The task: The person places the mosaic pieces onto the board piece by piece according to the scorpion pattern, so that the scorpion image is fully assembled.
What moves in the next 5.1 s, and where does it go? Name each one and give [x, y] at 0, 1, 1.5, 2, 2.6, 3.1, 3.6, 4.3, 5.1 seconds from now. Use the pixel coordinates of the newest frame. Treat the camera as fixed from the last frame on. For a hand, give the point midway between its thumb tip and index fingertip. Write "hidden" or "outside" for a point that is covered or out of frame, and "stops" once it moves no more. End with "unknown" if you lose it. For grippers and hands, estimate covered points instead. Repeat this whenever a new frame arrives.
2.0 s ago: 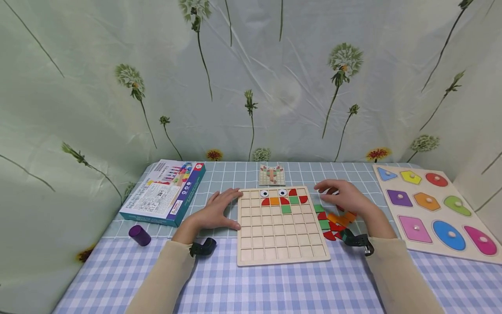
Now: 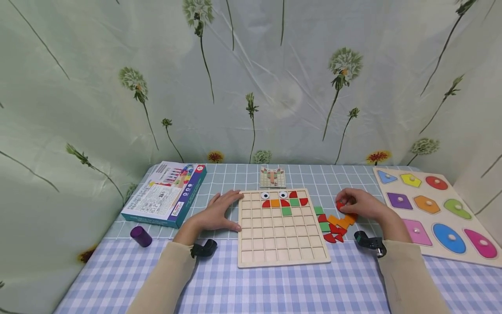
red quarter-circle mosaic piece: [340, 204] [328, 195] [315, 193] [296, 192] [272, 191] [259, 193] [256, 196] stops
right hand: [336, 208] [326, 194] [312, 194] [292, 194] [268, 190] [255, 191] [251, 192] stops

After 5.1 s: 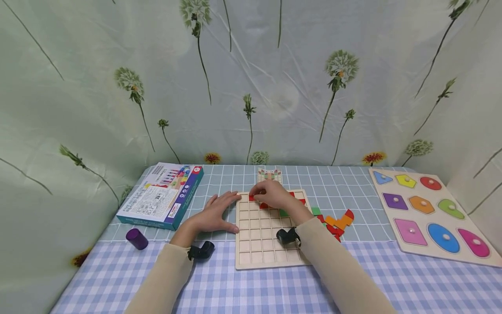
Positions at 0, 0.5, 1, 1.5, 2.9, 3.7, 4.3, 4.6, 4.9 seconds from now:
red quarter-circle mosaic piece: [320, 218] [320, 218] [320, 218] [320, 218] [320, 219] [318, 215] [311, 207] [305, 201] [294, 200]
right hand: [249, 197] [255, 197] [275, 205] [300, 209] [315, 217] [316, 216] [309, 207] [300, 200] [291, 197]

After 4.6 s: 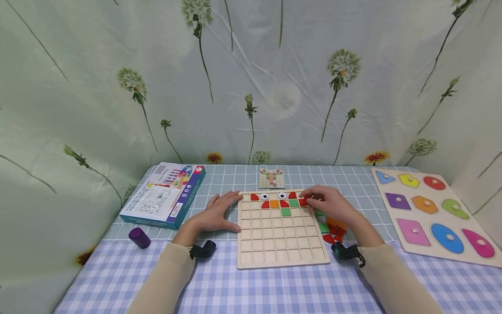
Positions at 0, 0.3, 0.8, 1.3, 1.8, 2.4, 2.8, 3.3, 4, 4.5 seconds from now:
red quarter-circle mosaic piece: [307, 201] [295, 200] [280, 198] [263, 201] [251, 202] [247, 203] stops
right hand: [302, 200] [292, 197] [277, 197] [260, 201] [248, 200] [244, 201] [242, 203] [243, 205] [242, 206] [247, 206]

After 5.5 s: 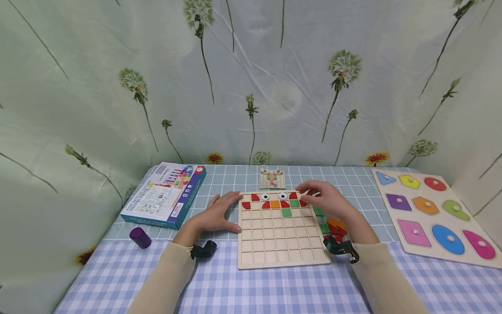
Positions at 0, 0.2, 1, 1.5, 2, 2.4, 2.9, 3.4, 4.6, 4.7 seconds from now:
green square mosaic piece: [319, 212] [319, 212] [319, 212] [318, 211] [318, 209] [318, 206] [314, 203] [306, 202] [276, 200] [274, 200]
right hand: [297, 195] [303, 196] [313, 210] [316, 212] [315, 211] [314, 209] [310, 206] [303, 203] [272, 202] [271, 202]

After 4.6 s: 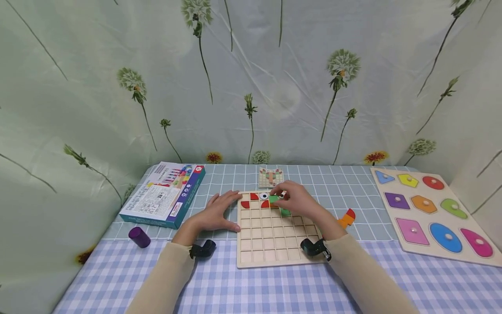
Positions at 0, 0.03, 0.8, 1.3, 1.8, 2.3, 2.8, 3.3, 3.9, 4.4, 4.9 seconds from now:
green square mosaic piece: [275, 199] [273, 199] [258, 202] [256, 204] stops
right hand: [270, 201] [269, 201] [254, 205] [255, 205] [256, 204] [254, 204] [256, 207] [272, 205] [295, 200] [305, 201] [315, 207]

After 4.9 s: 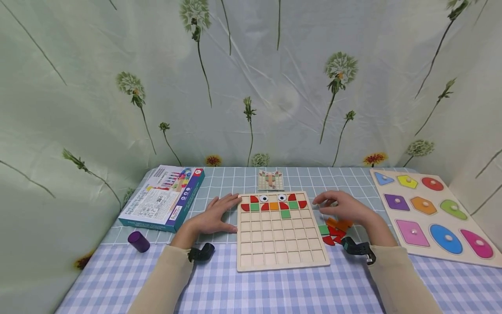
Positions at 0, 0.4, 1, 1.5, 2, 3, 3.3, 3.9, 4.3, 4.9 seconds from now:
green square mosaic piece: [324, 230] [324, 230] [324, 230] [324, 230] [324, 230] [319, 211] stops
red curved mosaic piece: [329, 241] [329, 241] [329, 241] [329, 241] [328, 240] [321, 216] stops
right hand: [315, 209] [322, 216] [329, 224] [327, 230] [324, 233] [318, 214] stops

